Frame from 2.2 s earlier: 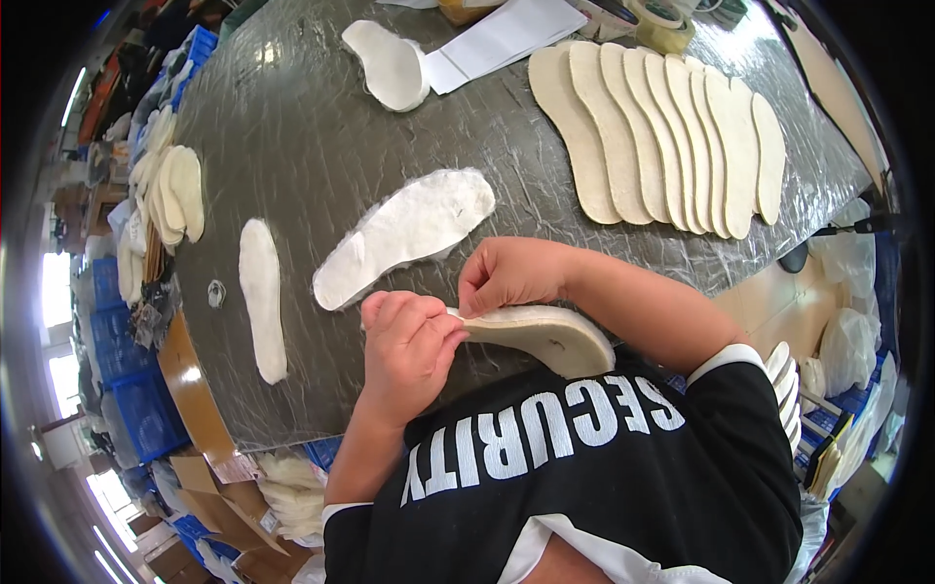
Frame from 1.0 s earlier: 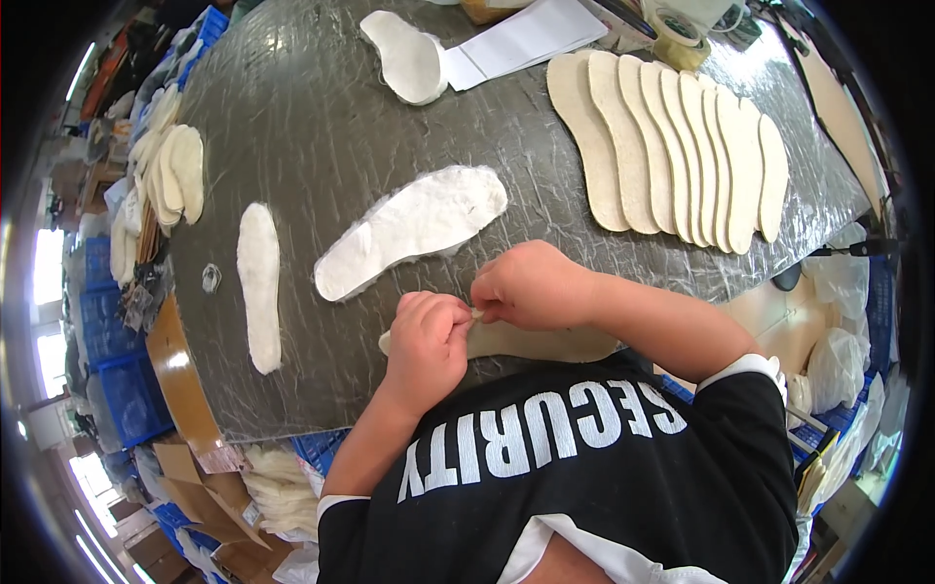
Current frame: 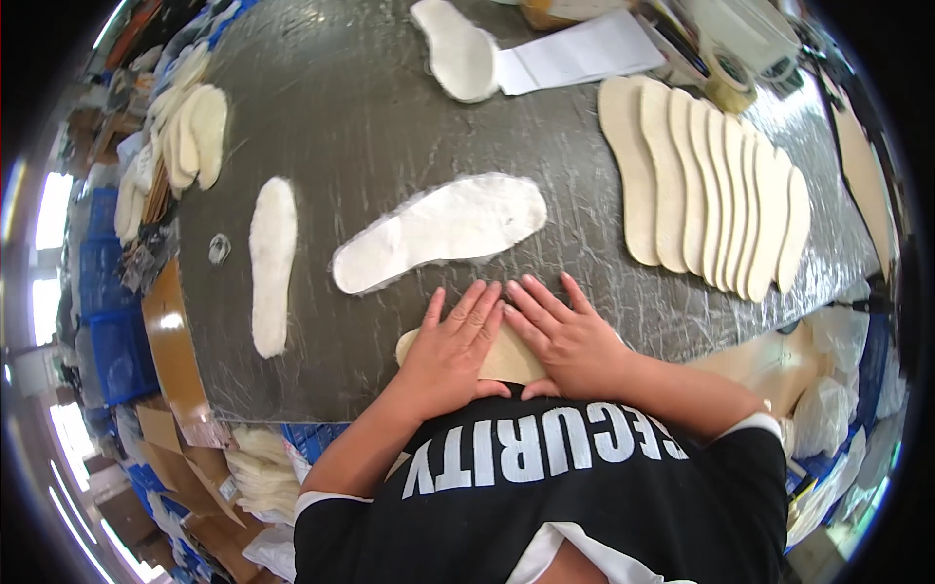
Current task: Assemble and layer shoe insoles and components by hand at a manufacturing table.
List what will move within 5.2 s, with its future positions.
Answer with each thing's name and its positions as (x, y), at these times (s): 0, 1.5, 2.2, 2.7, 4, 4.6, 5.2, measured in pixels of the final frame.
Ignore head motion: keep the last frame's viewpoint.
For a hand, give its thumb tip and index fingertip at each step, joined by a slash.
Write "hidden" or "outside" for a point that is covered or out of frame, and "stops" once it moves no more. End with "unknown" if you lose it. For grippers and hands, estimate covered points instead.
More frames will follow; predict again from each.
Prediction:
beige felt insole with fleece lining: (507, 358) (199, 332) (200, 350) (194, 337) hidden hidden hidden
small clear plastic wad: (219, 248) (244, 189) (235, 111) stops
white fleece insole layer: (441, 228) (441, 228) (441, 228) (441, 228) (441, 228) (455, 255) (528, 222)
left hand: (502, 393)/(497, 303) (234, 204)/(232, 202) (220, 274)/(190, 279) (278, 294)/(238, 271) (321, 303)/(298, 272) (404, 323)/(396, 273) (685, 322)/(725, 294)
right hand: (521, 396)/(511, 306) (583, 316)/(583, 295) (598, 312)/(599, 302) (598, 314)/(597, 297) (570, 306)/(568, 293) (613, 298)/(620, 275) (762, 273)/(765, 270)

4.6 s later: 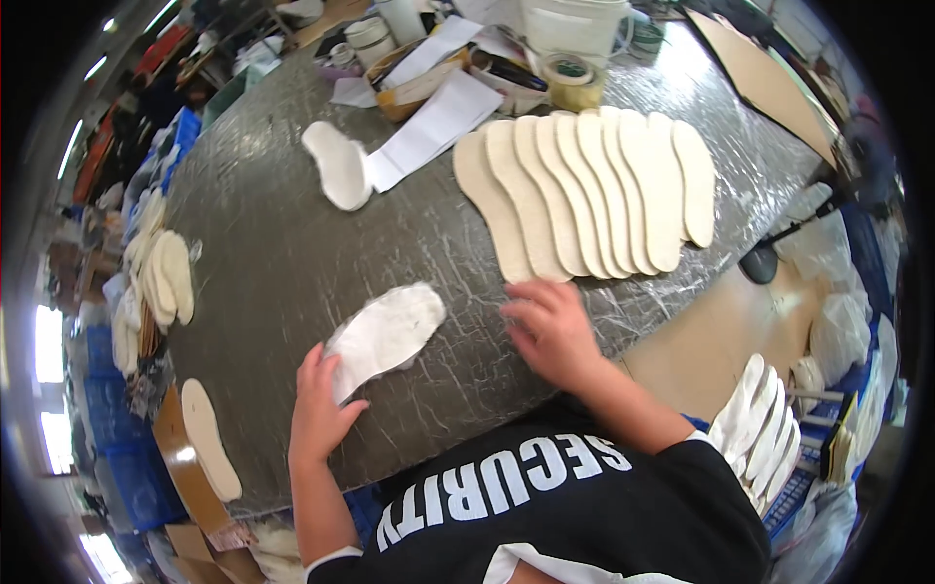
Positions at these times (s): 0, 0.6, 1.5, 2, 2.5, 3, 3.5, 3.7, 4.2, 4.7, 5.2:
white fleece insole layer: (380, 337) (413, 293) (413, 293) (413, 293) (413, 293) (413, 293) (410, 291) (411, 289) (421, 290) (433, 288) (433, 288)
beige felt insole marked 6: hidden (661, 175) (251, 328) (360, 354) (372, 348) (373, 349) (377, 350) (380, 348) (403, 352) (413, 347) (414, 347)
left hand: (357, 403)/(336, 364) (601, 322)/(626, 279) (276, 390)/(274, 333) (350, 412)/(319, 363) (360, 405)/(330, 360) (360, 407)/(333, 360) (361, 410)/(338, 359) (363, 410)/(340, 360) (385, 410)/(364, 359) (398, 402)/(375, 355) (394, 405)/(379, 353)
right hand: (518, 328)/(512, 306) (673, 238)/(676, 233) (480, 380)/(468, 354) (453, 349)/(447, 327) (454, 344)/(440, 326) (452, 343)/(439, 328) (454, 341)/(436, 324) (455, 340)/(437, 327) (468, 382)/(459, 376) (455, 429)/(442, 406) (462, 428)/(454, 411)

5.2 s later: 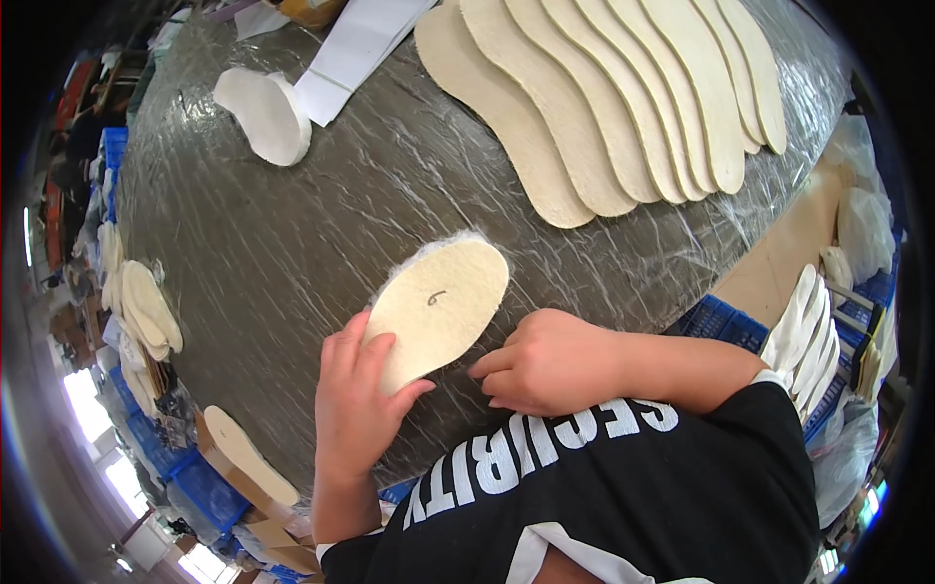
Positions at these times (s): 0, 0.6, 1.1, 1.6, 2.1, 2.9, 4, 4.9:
white fleece insole layer: (435, 244) (370, 309) (386, 299) (390, 296) (374, 336) (377, 352) (366, 328) (337, 343)
beige felt insole marked 6: (430, 314) (426, 346) (435, 343) (438, 338) (427, 348) (402, 341) (408, 338) (384, 357)
left hand: (423, 390)/(388, 338) (422, 415)/(378, 361) (386, 374)/(368, 370) (388, 360)/(378, 362) (365, 394)/(352, 380) (372, 351)/(386, 357) (361, 359)/(374, 345) (348, 383)/(341, 383)
right hand: (510, 406)/(497, 386) (509, 349)/(440, 289) (534, 356)/(459, 273) (521, 375)/(464, 267) (490, 377)/(410, 303) (437, 358)/(350, 326) (448, 354)/(358, 321) (411, 370)/(335, 318)

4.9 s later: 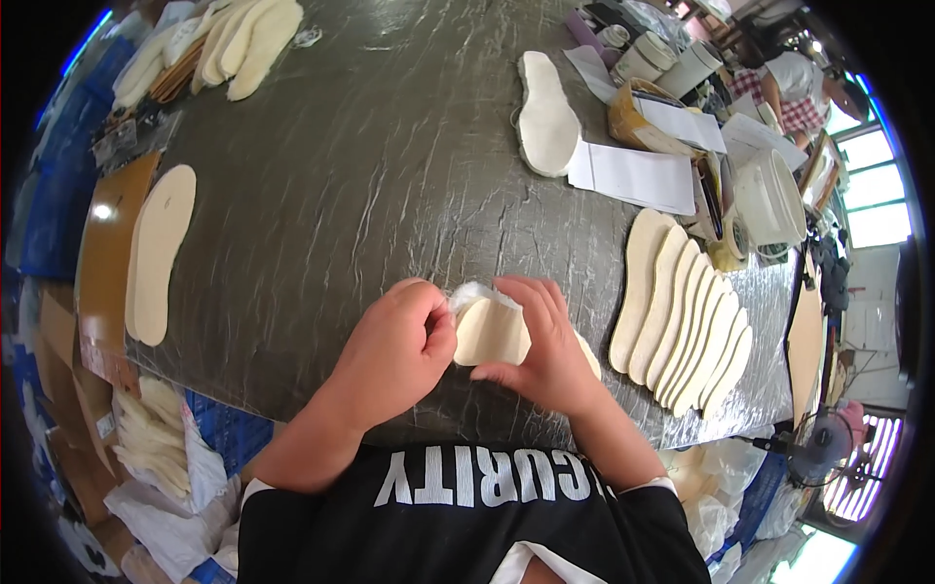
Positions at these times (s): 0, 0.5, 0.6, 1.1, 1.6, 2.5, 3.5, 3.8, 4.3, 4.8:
white fleece insole layer: (475, 293) (502, 287) (515, 283) (579, 322) (597, 341) (599, 355) (631, 414) (622, 361) (603, 384) (546, 371)
beige felt insole marked 6: (500, 337) (505, 355) (507, 357) (535, 369) (538, 376) (533, 385) (505, 414) (515, 407) (508, 407) (520, 353)
left hand: (439, 323)/(437, 318) (428, 320)/(424, 315) (438, 318)/(432, 302) (452, 340)/(453, 325) (470, 343)/(474, 329) (470, 332)/(455, 325) (442, 340)/(429, 327) (446, 338)/(434, 322) (444, 397)/(454, 339) (431, 295)/(431, 283)
right hand: (481, 360)/(501, 281) (460, 330)/(457, 307) (466, 332)/(474, 310) (483, 336)/(491, 334) (474, 307)/(481, 331) (464, 300)/(462, 326) (478, 339)/(477, 364) (486, 374)/(485, 354) (492, 392)/(499, 366) (494, 383)/(475, 280)

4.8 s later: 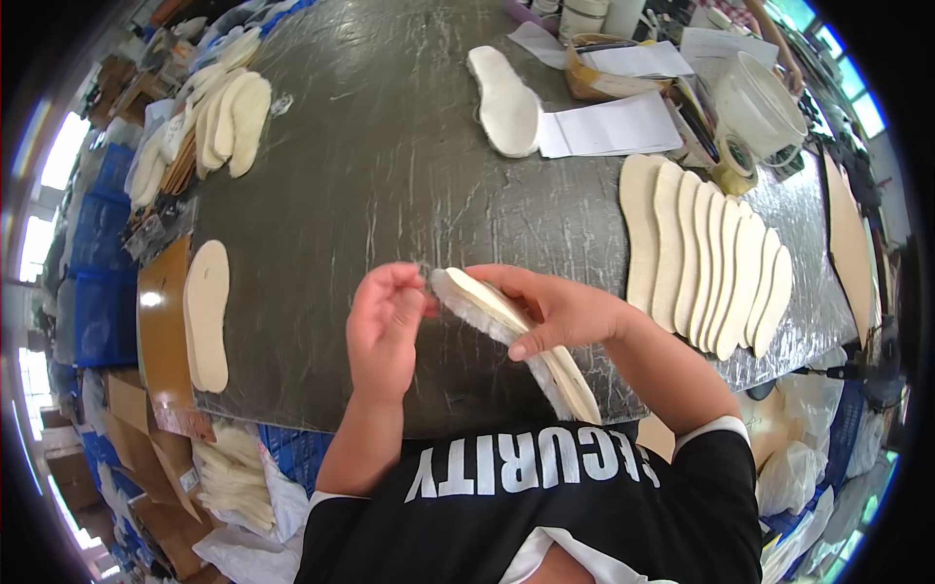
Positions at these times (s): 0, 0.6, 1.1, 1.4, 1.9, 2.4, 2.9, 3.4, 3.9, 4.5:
white fleece insole layer: (497, 330) (497, 359) (478, 373) (477, 342) (433, 322) (212, 316) stops
beige felt insole marked 6: (523, 327) (492, 333) (467, 337) hidden hidden hidden hidden hidden hidden hidden
white fleece insole layer: (505, 102) (505, 102) (505, 102) (505, 102) (505, 102) (505, 102) (499, 98) (481, 95) (343, 207) (378, 256)
thin white string loop: hidden hidden hidden hidden hidden hidden hidden (493, 120) (486, 189) (470, 336)
left hand: (414, 292)/(419, 283) (418, 323)/(410, 305) (411, 333)/(405, 326) (433, 336)/(415, 292) (411, 371)/(386, 322) (345, 255)/(331, 231) (481, 163)/(477, 158) (438, 115)/(437, 114) (309, 203)/(313, 187) (286, 240)/(311, 209)
right hand: (501, 359)/(469, 272) (527, 397)/(469, 348) (482, 358)/(501, 347) (490, 389)/(485, 302) (555, 343)/(562, 284) (597, 317)/(602, 296) (586, 366)/(589, 355) (527, 360)/(526, 352) (531, 357)/(532, 350) (465, 313)/(465, 302)

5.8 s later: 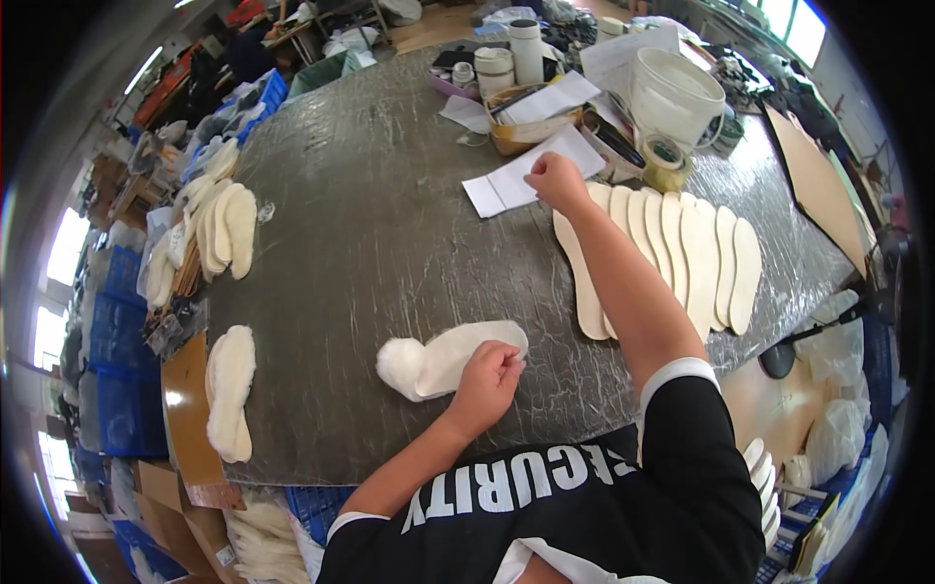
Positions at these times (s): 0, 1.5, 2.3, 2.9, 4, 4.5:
white fleece insole layer: (446, 359) (448, 368) (442, 372) (458, 382) (441, 391) (417, 387)
beige felt insole: (745, 276) (745, 276) (745, 276) (745, 276) (741, 273) (772, 251)
left hand: (517, 362)/(513, 356) (393, 372)/(408, 353) (395, 366)/(409, 360) (355, 442)/(363, 439) (356, 436)/(348, 431) (337, 437)/(333, 436)
right hand: (522, 177)/(531, 177) (513, 368)/(504, 361) (513, 368)/(505, 362) (535, 380)/(538, 351) (729, 333)/(738, 316) (802, 265)/(801, 264)

